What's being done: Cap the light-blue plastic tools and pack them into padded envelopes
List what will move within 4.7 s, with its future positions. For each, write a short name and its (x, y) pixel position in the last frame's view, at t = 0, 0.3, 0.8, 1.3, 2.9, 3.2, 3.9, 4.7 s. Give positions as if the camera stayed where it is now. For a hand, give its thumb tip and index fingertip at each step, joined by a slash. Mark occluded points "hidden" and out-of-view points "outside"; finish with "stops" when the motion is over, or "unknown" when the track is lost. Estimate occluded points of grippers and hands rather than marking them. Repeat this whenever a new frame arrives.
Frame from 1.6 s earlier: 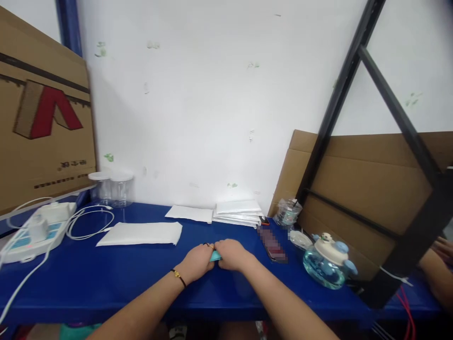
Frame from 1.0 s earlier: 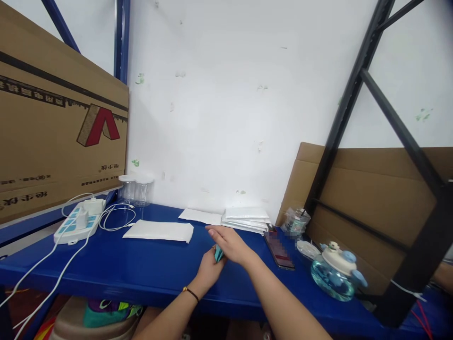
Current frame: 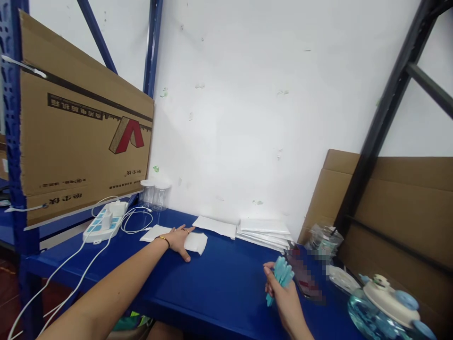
bunch of light-blue plastic tools: (280, 279) (285, 269) (265, 205) (250, 212) hidden hidden hidden hidden
white padded envelope: (175, 239) (206, 231) (231, 253) (225, 260) (246, 215) (248, 215) (253, 216) (255, 217)
white padded envelope: (214, 227) (214, 227) (214, 227) (214, 227) (214, 227) (214, 227) (208, 231) (216, 259)
left hand: (188, 254)/(196, 230) (207, 243)/(209, 231) (237, 243)/(249, 232) (232, 235)/(246, 231) (223, 228)/(232, 238) (210, 225)/(214, 229) (213, 261)/(219, 237) (239, 216)/(233, 217)
right hand: (268, 267)/(268, 266) (273, 256)/(269, 256) (258, 193)/(251, 197) (237, 206)/(236, 209) (271, 210)/(269, 217) unknown

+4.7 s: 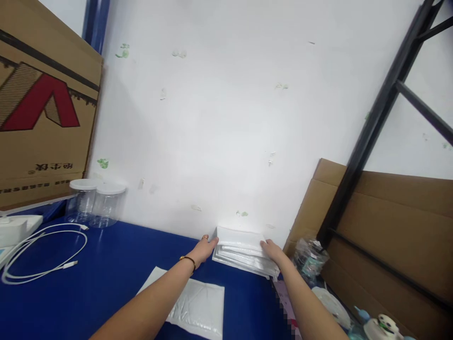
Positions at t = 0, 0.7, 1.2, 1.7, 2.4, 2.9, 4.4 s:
white padded envelope: (241, 238) (237, 238) (192, 228) (182, 225) stops
white padded envelope: (188, 302) (188, 302) (188, 302) (188, 302) (200, 299) (205, 285) (136, 274)
stack of white padded envelopes: (244, 254) (241, 254) (192, 243) (182, 238) stops
left hand: (220, 237)/(212, 236) (223, 239)/(218, 238) (175, 229)/(174, 228) (159, 217)/(147, 213) (187, 325)/(210, 278) (196, 293)/(215, 270) (97, 297)/(142, 254)

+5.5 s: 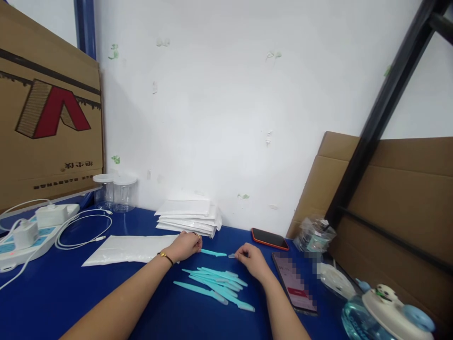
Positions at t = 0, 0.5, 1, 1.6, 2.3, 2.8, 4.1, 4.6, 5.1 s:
left hand: (199, 249)/(200, 251) (208, 265)/(208, 263) (209, 258)/(209, 262) (209, 259)/(209, 258) (203, 253)/(203, 252) (204, 258)/(202, 256) (204, 258)/(203, 254) (201, 254)/(201, 255) (207, 282)/(207, 276)
right hand: (238, 255)/(237, 259) (233, 276)/(234, 272) (236, 262)/(236, 263) (243, 284)/(244, 279) (235, 272)/(235, 272) (236, 267)/(236, 267) (234, 289)/(236, 281) (241, 267)/(242, 266) (232, 288)/(229, 286)

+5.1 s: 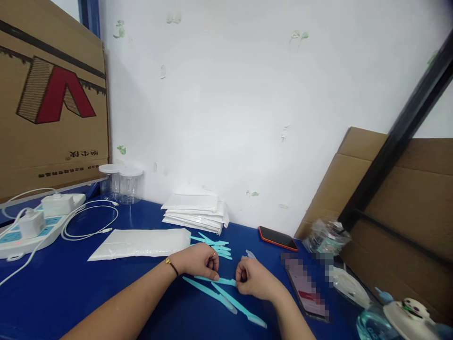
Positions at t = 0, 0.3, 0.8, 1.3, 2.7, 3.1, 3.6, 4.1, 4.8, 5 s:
light-blue plastic tool: (242, 308) (242, 308) (242, 306) (226, 260) (223, 262) (223, 262) (223, 263) (223, 263) (223, 267) (224, 268)
light-blue plastic tool: hidden hidden hidden hidden (221, 247) (221, 247) (224, 260) (224, 290) stops
small translucent plastic cap: hidden hidden hidden hidden (240, 246) (238, 249) (232, 260) (241, 304) stops
left hand: (217, 281)/(215, 275) (208, 257)/(208, 260) (222, 292)/(223, 288) (210, 254)/(209, 256) (220, 248)/(216, 255) (220, 247)/(214, 255) (223, 264)/(215, 270) (220, 269)/(223, 262) (213, 261)/(213, 261) (214, 263)/(214, 262)
right hand: (242, 288)/(239, 286) (248, 269)/(245, 271) (250, 284)/(253, 285) (257, 272)/(256, 276) (245, 245)/(242, 245) (244, 245)/(241, 249) (236, 255)/(235, 261) (255, 274)/(249, 268) (250, 282)/(247, 278) (248, 279)/(244, 280)

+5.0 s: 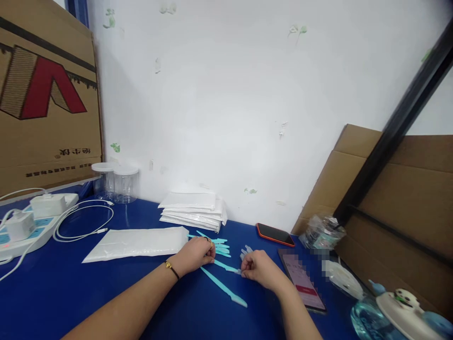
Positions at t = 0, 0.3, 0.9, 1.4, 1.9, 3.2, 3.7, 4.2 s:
light-blue plastic tool: (223, 265) (222, 273) (220, 278) stops
left hand: (212, 261)/(212, 260) (215, 273)/(216, 271) (205, 247)/(205, 246) (212, 259)/(212, 261) (212, 262)/(213, 261) (206, 248)/(206, 249) (212, 260)/(211, 261) (213, 257)/(212, 259)
right hand: (246, 276)/(243, 277) (240, 281)/(239, 282) (265, 278)/(258, 276) (249, 275)/(245, 274) (247, 271)/(244, 272) (252, 259)/(250, 261) (246, 268)/(244, 267) (242, 267)/(241, 267)

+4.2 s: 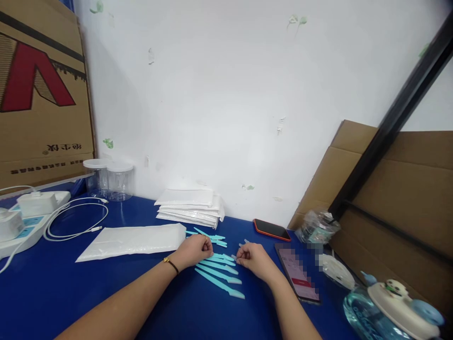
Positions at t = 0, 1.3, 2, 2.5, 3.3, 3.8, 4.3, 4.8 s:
light-blue plastic tool: hidden hidden hidden hidden (213, 242) (219, 258) stops
left hand: (211, 254)/(209, 255) (215, 260)/(212, 259) (214, 261)/(211, 258) (214, 261)/(211, 260) (206, 245)/(208, 241) (210, 256)/(210, 255) (211, 247)/(213, 241) (204, 240)/(207, 234)
right hand: (239, 262)/(238, 262) (248, 252)/(245, 252) (240, 269)/(241, 266) (230, 267)/(229, 266) (255, 264)/(255, 264) (241, 266)/(241, 267) (243, 252)/(241, 253) (250, 253)/(248, 254)

